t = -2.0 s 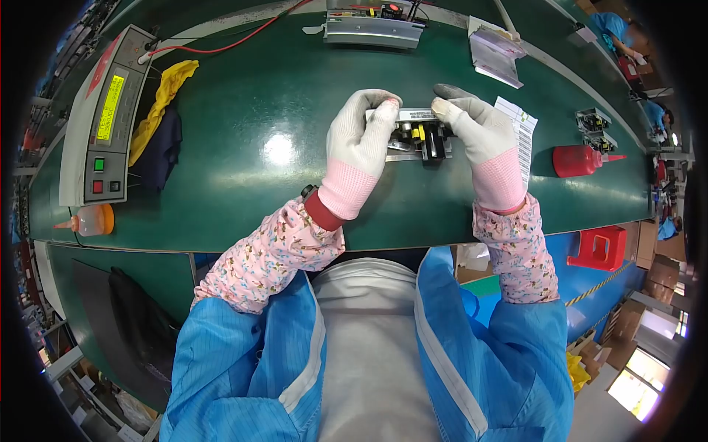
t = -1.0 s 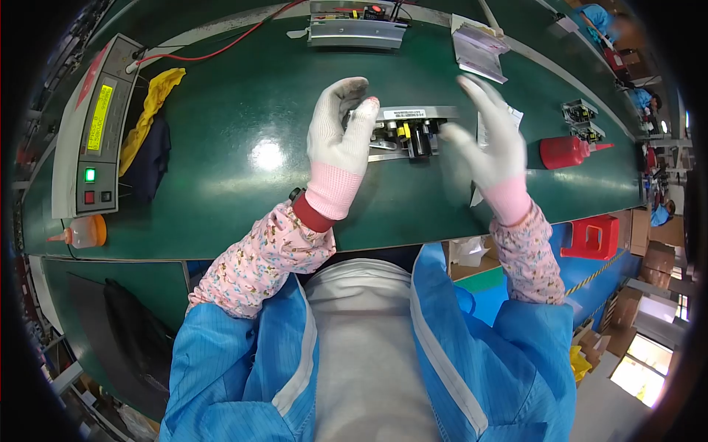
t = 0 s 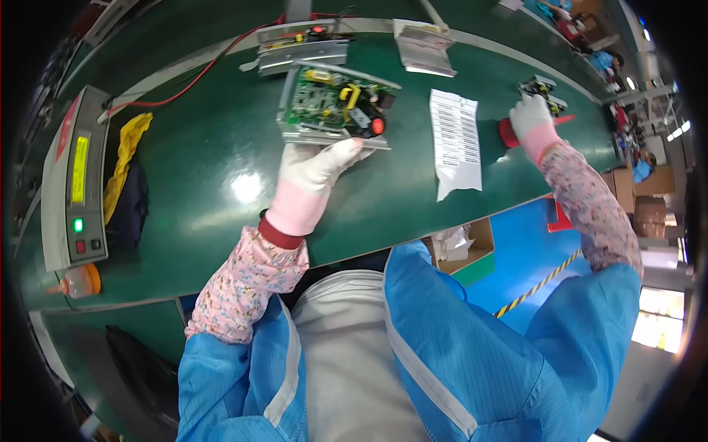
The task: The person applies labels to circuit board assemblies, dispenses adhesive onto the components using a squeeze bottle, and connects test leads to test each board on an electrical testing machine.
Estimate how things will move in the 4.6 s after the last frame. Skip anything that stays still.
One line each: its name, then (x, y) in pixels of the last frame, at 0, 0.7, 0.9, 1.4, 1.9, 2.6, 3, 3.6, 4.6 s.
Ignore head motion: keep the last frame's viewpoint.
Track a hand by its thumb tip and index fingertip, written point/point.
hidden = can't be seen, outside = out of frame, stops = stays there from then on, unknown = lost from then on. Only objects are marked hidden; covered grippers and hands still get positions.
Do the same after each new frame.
circuit board in aluminium bracket: (336, 106) (348, 110) (352, 112) (351, 114) (338, 109) (345, 110) (345, 116) (344, 139) (337, 128)
red squeeze bottle: (520, 129) (447, 152) (446, 153) (447, 152) (503, 156) (479, 158) (481, 135) (526, 158) (490, 186)
left hand: (356, 143)/(351, 114) (356, 160)/(341, 126) (359, 163)/(341, 129) (358, 159)/(349, 131) (347, 140)/(347, 113) (351, 141)/(348, 111) (341, 146)/(348, 103) (362, 189)/(337, 99) (339, 171)/(357, 128)
right hand: (525, 122)/(524, 115) (411, 181)/(464, 106) (406, 181)/(463, 105) (410, 172)/(461, 111) (508, 161)/(499, 125) (462, 169)/(485, 133) (512, 139)/(474, 109) (512, 166)/(533, 125) (450, 186)/(510, 137)

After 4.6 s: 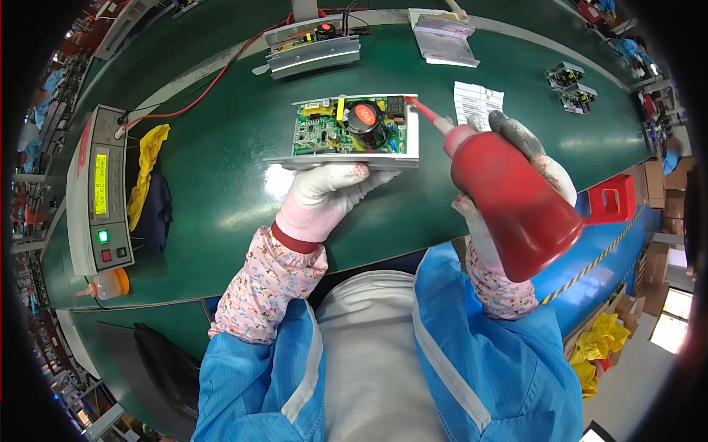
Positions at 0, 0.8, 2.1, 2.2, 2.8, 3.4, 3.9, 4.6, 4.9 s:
circuit board in aluminium bracket: (352, 130) (358, 159) (375, 156) (373, 147) (367, 150) (367, 150) (367, 150) (350, 125) (354, 122)
circuit board in aluminium bracket: (312, 43) (312, 43) (312, 43) (312, 43) (316, 41) (316, 45) (218, 36) (178, 60) (178, 60)
red squeeze bottle: (511, 199) (541, 121) (551, 128) (558, 133) (564, 132) stops
black test lead with clip: (345, 23) (345, 23) (345, 23) (345, 23) (346, 21) (376, 19) (380, 61) (397, 83) (397, 99)
left hand: (353, 178)/(372, 130) (299, 126)/(355, 123) (345, 133)/(366, 125) (356, 129)/(370, 121) (319, 50)/(301, 29) (320, 54)/(300, 31) (223, 43)/(211, 26) (347, 154)/(343, 141) (356, 151)/(350, 143)
right hand: (468, 196)/(535, 142) (540, 128)/(534, 89) (556, 121)/(539, 108) (566, 131)/(552, 119) (357, 23)/(364, 23) (371, 22)/(377, 25) (378, 61)/(379, 59) (388, 83)/(394, 90) (390, 106)/(400, 109)

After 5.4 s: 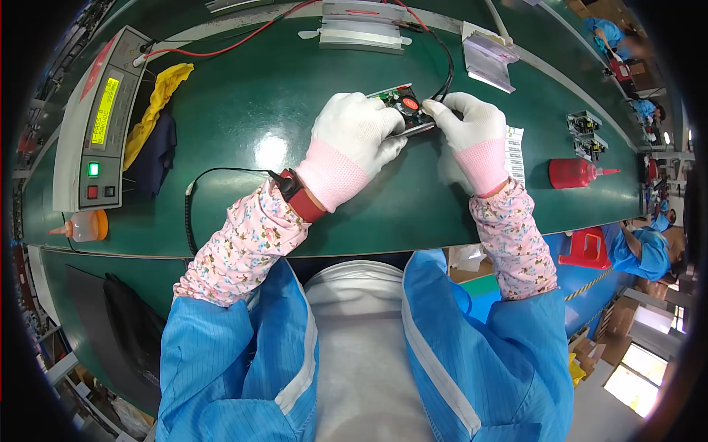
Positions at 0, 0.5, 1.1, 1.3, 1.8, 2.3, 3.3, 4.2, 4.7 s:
circuit board in aluminium bracket: (394, 113) (393, 113) (372, 29) (376, 27) (369, 24) stops
circuit board in aluminium bracket: (590, 146) (590, 146) (590, 146) (590, 146) (590, 146) (553, 136) (396, 165) (390, 153) (390, 153)
circuit board in aluminium bracket: (583, 123) (583, 123) (583, 123) (583, 123) (583, 123) (548, 104) (543, 105) stops
white barcode label sheet: (512, 157) (512, 157) (512, 157) (512, 157) (512, 157) (512, 157) (512, 157) (505, 167) (485, 160)
black test lead with clip: (434, 102) (429, 100) (409, 16) stops
left hand: (394, 140)/(392, 131) (394, 141)/(392, 131) (370, 35)/(370, 25) (375, 35)/(380, 14) (386, 98)/(393, 73) (311, 96)/(310, 67) (244, 103)/(218, 76) (495, 206)/(492, 210) (492, 174)/(494, 184)
right hand: (432, 104)/(441, 109) (431, 107)/(442, 111) (553, 145)/(561, 140) (580, 126)/(596, 133) (575, 102)/(584, 108) (556, 113)/(563, 96) (414, 147)/(396, 107) (494, 221)/(501, 213) (499, 199)/(504, 187)

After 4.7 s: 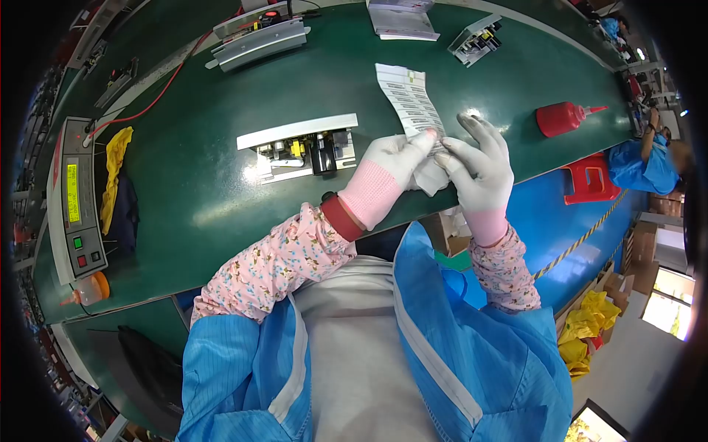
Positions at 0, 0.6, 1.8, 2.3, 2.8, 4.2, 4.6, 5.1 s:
circuit board in aluminium bracket: (300, 148) (300, 148) (311, 154) (312, 152) (317, 147) (303, 98) (310, 95) (314, 99)
red squeeze bottle: (560, 118) (560, 118) (560, 118) (560, 118) (560, 118) (542, 78) (408, 128) (395, 136)
white barcode label sheet: (415, 119) (420, 93) (392, 82) (392, 82) (397, 78) (409, 80) stops
left hand: (422, 131)/(433, 142) (410, 165)/(405, 143) (272, 141)/(285, 133) (288, 145)/(286, 132) (286, 145)/(274, 124) (311, 143)/(306, 106) (311, 147)/(306, 115) (317, 149)/(307, 112)
right hand: (443, 157)/(444, 141) (441, 124)/(446, 95) (314, 117)/(323, 123) (328, 121)/(334, 109) (377, 120)/(368, 81) (546, 93)/(551, 77) (387, 156)/(435, 64) (354, 172)/(414, 83)

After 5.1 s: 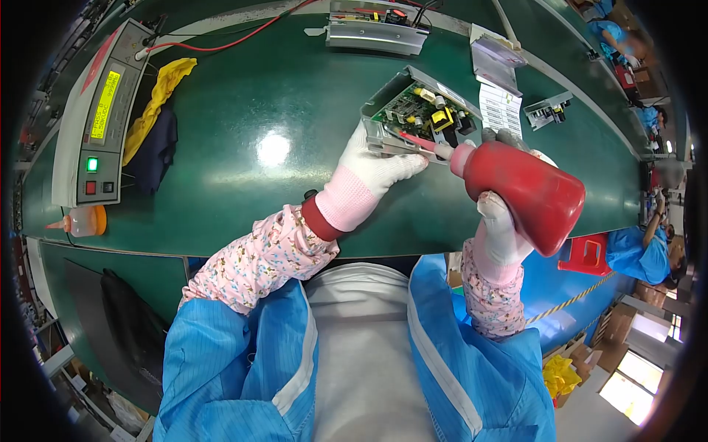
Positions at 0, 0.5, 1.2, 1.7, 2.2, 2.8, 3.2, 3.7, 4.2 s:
circuit board in aluminium bracket: (421, 115) (418, 113) (415, 107) (417, 107) (418, 116) (415, 137) (413, 137) (420, 134) (419, 129)
red squeeze bottle: (520, 191) (518, 188) (547, 203) (540, 199) (537, 182) (591, 216) (586, 197) (583, 228) (583, 227)
left hand: (417, 164)/(417, 126) (420, 166)/(412, 119) (411, 134)/(417, 109) (416, 137)/(417, 108) (411, 142)/(429, 100) (406, 199)/(414, 111) (402, 198)/(418, 135) (414, 181)/(433, 128) (414, 173)/(432, 127)
right hand: (468, 203)/(537, 153) (470, 193)/(532, 151) (531, 202)/(552, 171) (515, 201)/(551, 172) (554, 191)/(531, 146) (570, 215)/(598, 186) (563, 198)/(589, 174) (529, 220)/(595, 202) (529, 217)/(593, 199)

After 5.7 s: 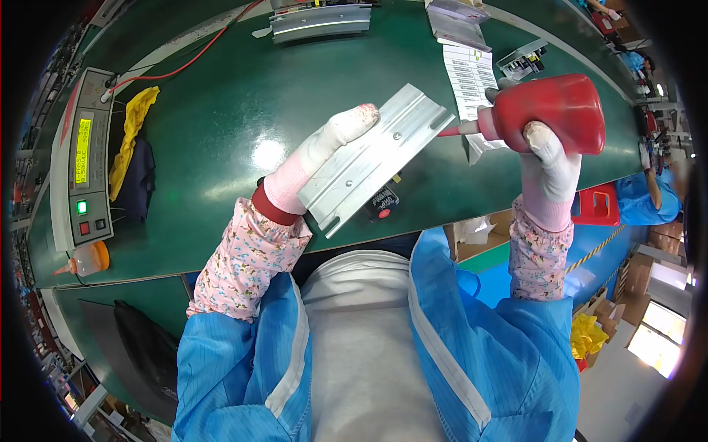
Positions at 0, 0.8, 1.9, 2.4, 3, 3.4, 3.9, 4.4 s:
circuit board in aluminium bracket: (321, 11) (321, 11) outside outside (173, 6) stops
circuit board in aluminium bracket: (376, 160) (380, 130) (370, 134) (370, 134) (369, 135) (355, 95) (356, 96) (327, 15)
red squeeze bottle: (544, 115) (555, 135) (563, 132) stops
black test lead with clip: outside outside outside (383, 36) (387, 35) (408, 73) (392, 70) outside
left hand: (362, 108)/(395, 127) (362, 100)/(376, 105) (340, 17)/outside outside (335, 155)/(342, 124) (357, 126)/(350, 116) (357, 125)/(350, 115) (319, 23)/(318, 9)
right hand: (529, 129)/(535, 84) (570, 133)/(557, 119) outside (382, 39)/(384, 41) (382, 39)/(393, 44) (402, 73)/(409, 81) (389, 78)/(404, 81) (398, 61)/(395, 51)

